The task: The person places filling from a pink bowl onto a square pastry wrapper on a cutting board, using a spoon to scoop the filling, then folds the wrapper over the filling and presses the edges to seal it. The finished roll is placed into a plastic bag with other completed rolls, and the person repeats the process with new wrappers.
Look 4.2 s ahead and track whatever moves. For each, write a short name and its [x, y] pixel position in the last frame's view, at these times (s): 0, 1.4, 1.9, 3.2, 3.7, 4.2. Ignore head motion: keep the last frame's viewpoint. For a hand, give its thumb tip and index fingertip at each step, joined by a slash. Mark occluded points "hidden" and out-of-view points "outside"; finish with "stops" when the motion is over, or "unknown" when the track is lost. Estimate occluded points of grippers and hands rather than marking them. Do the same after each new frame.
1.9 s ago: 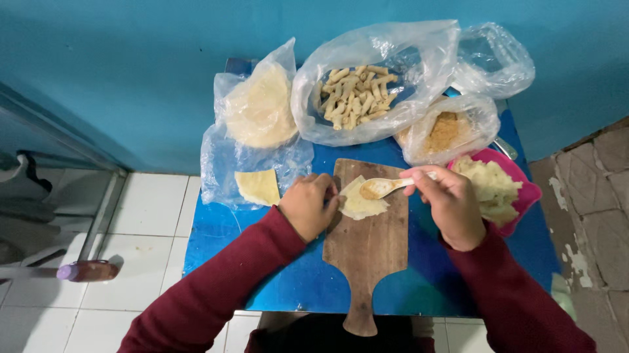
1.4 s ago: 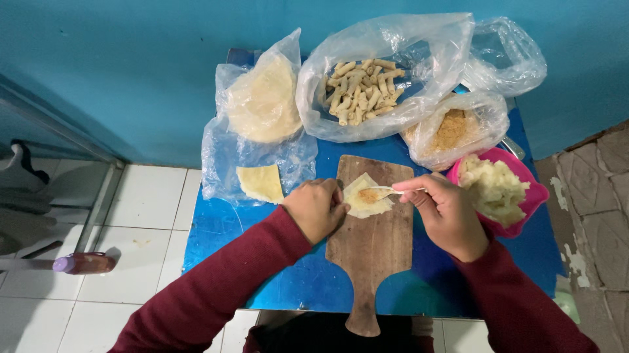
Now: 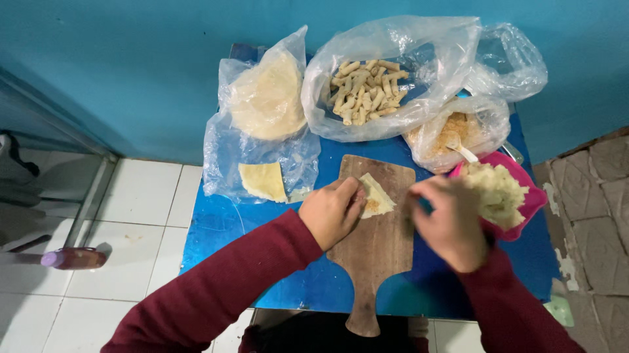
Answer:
left hand: [361, 200]/[356, 196] [363, 207]/[363, 202] [365, 208]/[362, 206] [365, 208]/[363, 202] [366, 225]/[364, 205] [367, 199]/[361, 198]
right hand: [408, 197]/[411, 189] [377, 201]/[385, 196] [376, 197]/[385, 200] [402, 199]/[403, 192] [382, 214]/[380, 206] [380, 218]/[385, 206]

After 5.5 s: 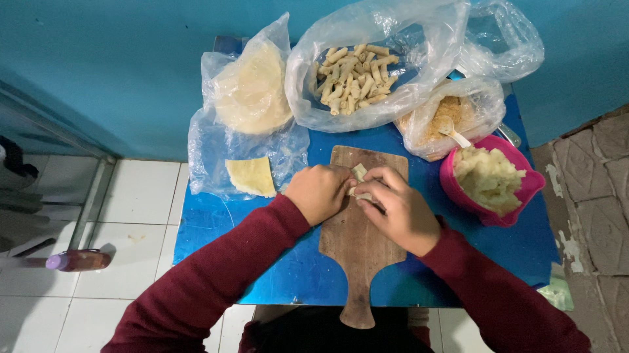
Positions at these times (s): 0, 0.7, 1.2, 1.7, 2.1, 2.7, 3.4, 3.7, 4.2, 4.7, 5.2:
thin pastry wrapper: [360, 182] [361, 181] [361, 182] [363, 182] [363, 182] [361, 185] [358, 180] [357, 180] [354, 178] [355, 171] [353, 169]
left hand: [351, 183]/[349, 182] [351, 182]/[350, 182] [352, 181]/[351, 183] [353, 184]/[350, 183] [354, 186]/[348, 182] [349, 193]/[349, 185] [348, 181]/[350, 179] [348, 182]/[350, 178] [347, 186]/[348, 171] [350, 198]/[350, 187] [349, 208]/[349, 197]
right hand: [362, 203]/[359, 191] [357, 211]/[353, 197] [366, 209]/[351, 197] [365, 193]/[370, 182] [366, 189]/[373, 186] [365, 199]/[365, 189] [364, 184]/[365, 183] [363, 184]/[364, 180] [362, 183]/[364, 178] [366, 179]/[359, 173] [367, 177]/[358, 165]

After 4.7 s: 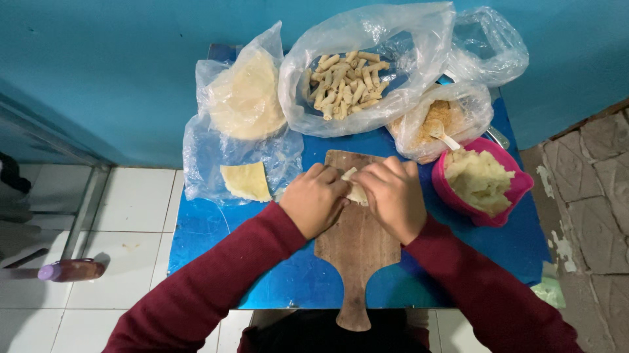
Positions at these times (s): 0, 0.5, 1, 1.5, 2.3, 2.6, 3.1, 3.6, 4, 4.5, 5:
small white plastic spoon: [445, 138] [445, 138] [445, 138] [445, 138] [450, 130] [448, 125] [460, 122] [388, 174] [361, 191] [450, 137] [431, 136]
left hand: [344, 202]/[345, 191] [344, 212]/[344, 201] [348, 192]/[344, 178] [347, 180]/[348, 172] [337, 185]/[332, 177] [334, 189]/[327, 179] [339, 185]/[331, 182] [332, 187]/[330, 176] [333, 188]/[330, 175] [339, 186]/[337, 176] [345, 192]/[346, 177]
right hand: [360, 183]/[354, 177] [361, 181]/[352, 169] [371, 170]/[366, 162] [387, 166]/[380, 166] [439, 131]/[447, 120] [457, 121]/[451, 117] [492, 117]/[483, 113] [415, 162]/[402, 164] [380, 203]/[372, 196] [449, 139]/[455, 126] [371, 199]/[377, 192]

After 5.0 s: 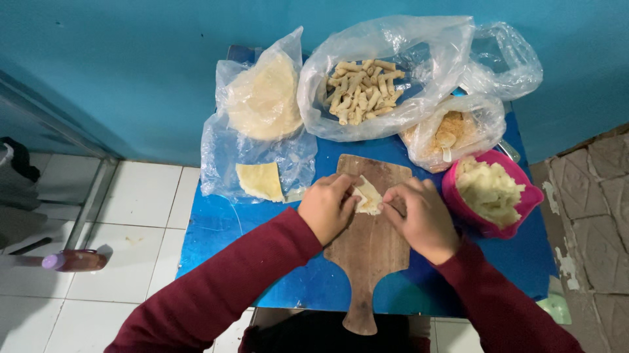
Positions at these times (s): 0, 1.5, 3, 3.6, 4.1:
thin pastry wrapper: [368, 197] [365, 188] [361, 200] [362, 195] [357, 186]
left hand: [357, 197]/[359, 183] [358, 193]/[355, 189] [350, 205]/[354, 196] [353, 199]/[353, 193] [344, 186]/[355, 171]
right hand: [382, 207]/[389, 199] [373, 197]/[373, 196] [365, 207]/[368, 202] [366, 201]/[367, 196] [369, 195]/[360, 181]

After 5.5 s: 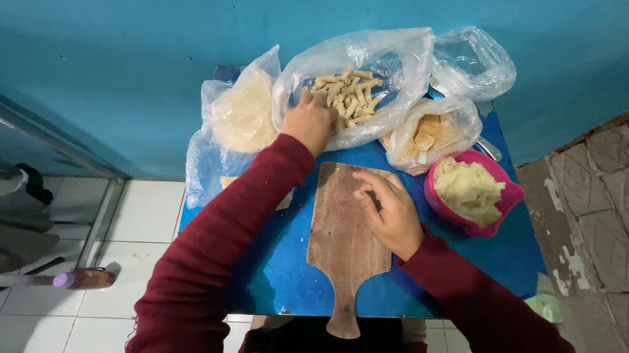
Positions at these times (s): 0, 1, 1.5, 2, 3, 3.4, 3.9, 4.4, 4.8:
stack of cut yellow wrappers: [230, 182] [230, 182] [241, 189] [335, 182] [333, 187] [329, 186] [298, 168] [319, 175] [332, 183]
thin pastry wrapper: hidden hidden hidden hidden hidden [366, 174] [330, 174] stops
left hand: [333, 123]/[334, 119] [290, 164]/[290, 163] [247, 188]/[239, 176] [331, 173]/[349, 174] [347, 201]/[344, 186] [330, 198]/[332, 182] [307, 184]/[299, 166] [329, 190]/[327, 175] [338, 198]/[344, 192]
right hand: [358, 193]/[357, 174] [357, 198]/[357, 177] [353, 200]/[352, 182] [346, 209]/[346, 194] [362, 192]/[359, 191] [399, 166]/[390, 162] [348, 196]/[347, 189] [343, 202]/[345, 186] [346, 201]/[353, 187]

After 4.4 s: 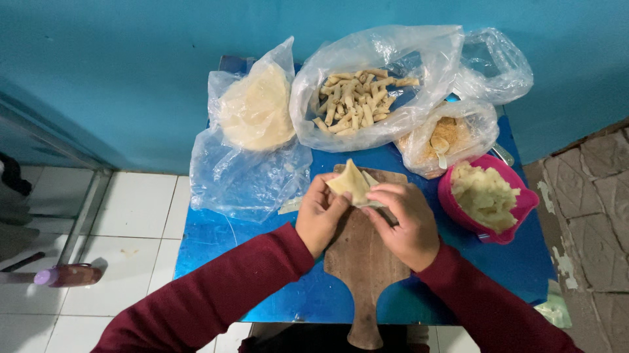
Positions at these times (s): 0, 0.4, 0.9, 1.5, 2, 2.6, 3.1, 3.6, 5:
stack of cut yellow wrappers: [350, 183] [361, 192] [360, 197] [326, 189] [331, 186] [337, 188] [341, 189] [341, 188] [333, 186]
thin pastry wrapper: hidden hidden hidden [399, 179] [363, 190] [367, 194] stops
left hand: [347, 194]/[345, 178] [356, 203]/[362, 197] [357, 207]/[361, 200] [314, 188]/[323, 182] [318, 185]/[324, 181] [323, 187]/[329, 183] [329, 190]/[334, 184] [330, 189]/[335, 183] [316, 190]/[323, 181]
right hand: [366, 209]/[371, 193] [368, 208]/[377, 194] [369, 212]/[372, 192] [410, 174]/[402, 173] [364, 206]/[368, 190] [357, 217]/[369, 191] [375, 199]/[384, 198] [380, 198]/[388, 196] [391, 194]/[393, 191]

